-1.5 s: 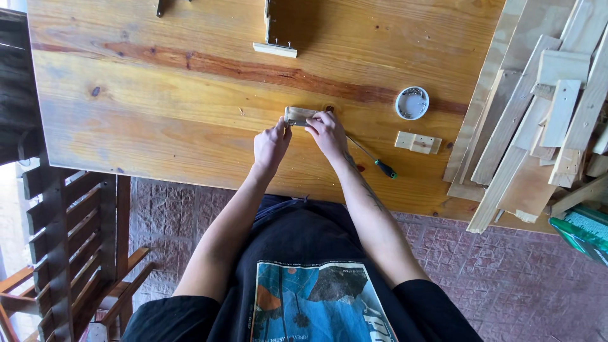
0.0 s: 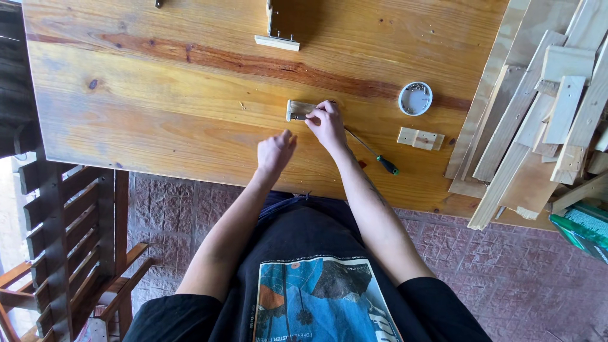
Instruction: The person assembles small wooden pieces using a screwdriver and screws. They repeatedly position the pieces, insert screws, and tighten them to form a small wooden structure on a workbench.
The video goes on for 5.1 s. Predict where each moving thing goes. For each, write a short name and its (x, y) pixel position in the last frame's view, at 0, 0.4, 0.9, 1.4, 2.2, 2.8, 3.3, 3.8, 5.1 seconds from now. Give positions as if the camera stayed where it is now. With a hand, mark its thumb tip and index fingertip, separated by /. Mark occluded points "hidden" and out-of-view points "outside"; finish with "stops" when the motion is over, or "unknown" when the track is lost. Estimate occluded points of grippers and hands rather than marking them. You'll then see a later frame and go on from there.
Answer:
left hand: (297, 138)/(289, 137) (307, 139)/(302, 117) stops
right hand: (306, 120)/(309, 117) (308, 119)/(309, 116) (308, 121)/(309, 115) (307, 121)/(310, 115) (310, 104)/(305, 99) (319, 123)/(318, 109) (315, 124)/(314, 116) (419, 99)/(421, 97) (409, 102)/(412, 100)

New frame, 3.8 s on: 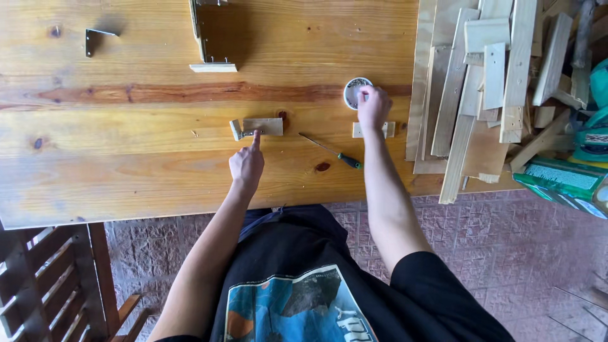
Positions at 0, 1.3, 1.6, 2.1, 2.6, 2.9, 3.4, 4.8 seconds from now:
small metal screw: hidden hidden hidden (279, 123) (264, 134) (263, 135) stops
left hand: (255, 153)/(257, 134) (256, 152)/(258, 130) (254, 150)/(256, 130) (255, 149)/(258, 130) (256, 149)/(261, 131) (256, 150)/(260, 130) (260, 147)/(259, 129) (261, 135)/(262, 130)
right hand: (360, 94)/(362, 92) (354, 99)/(356, 96) (352, 95)/(354, 95) (281, 115)/(280, 113) (265, 134)/(262, 130) (262, 134)/(261, 132) (263, 130)/(261, 129) (334, 163)/(342, 155)

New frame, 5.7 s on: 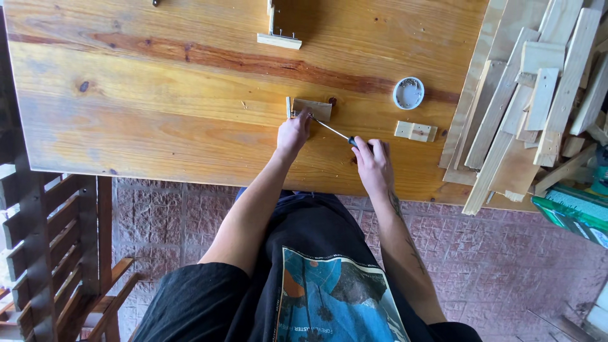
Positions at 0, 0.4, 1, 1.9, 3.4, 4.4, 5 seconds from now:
screwdriver with green and black handle: (340, 134) (342, 133) (334, 120) (332, 123) (326, 122) (324, 121) (366, 129)
right hand: (353, 148)/(355, 138) (354, 146)/(356, 137) (344, 128)/(346, 122) (341, 130)/(345, 127) (328, 129)/(331, 121) (323, 130)/(327, 115) (373, 149)/(377, 153)

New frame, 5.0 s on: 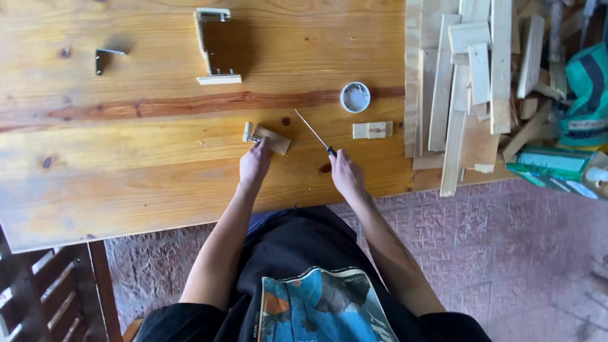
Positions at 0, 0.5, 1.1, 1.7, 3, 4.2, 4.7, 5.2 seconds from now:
flat rectangular wooden piece: (272, 140) (269, 145) (267, 145) (268, 145) (268, 143) (265, 150) stops
left hand: (267, 149)/(269, 141) (263, 155)/(261, 146) (265, 166)/(259, 147) (264, 168)/(261, 149) (258, 169)/(261, 145) (255, 169)/(260, 146) (254, 148)/(254, 143) (257, 143)/(255, 139)
right hand: (330, 155)/(337, 158) (369, 110)/(368, 115) (363, 102)/(363, 102) (374, 97)/(374, 95) (367, 100)/(368, 101) (254, 140)/(254, 143) stops

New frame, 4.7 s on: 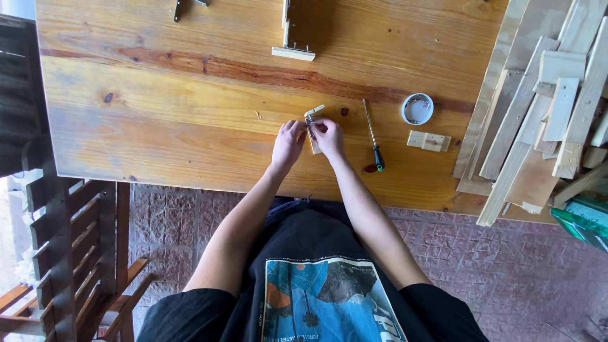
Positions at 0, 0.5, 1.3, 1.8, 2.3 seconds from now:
screwdriver with green and black handle: (372, 135) (372, 135) (351, 145) (346, 136) (338, 127)
right hand: (312, 125)/(312, 126) (311, 125)/(311, 126) (363, 158)/(368, 148) (357, 145)/(358, 137) (350, 130)/(347, 127)

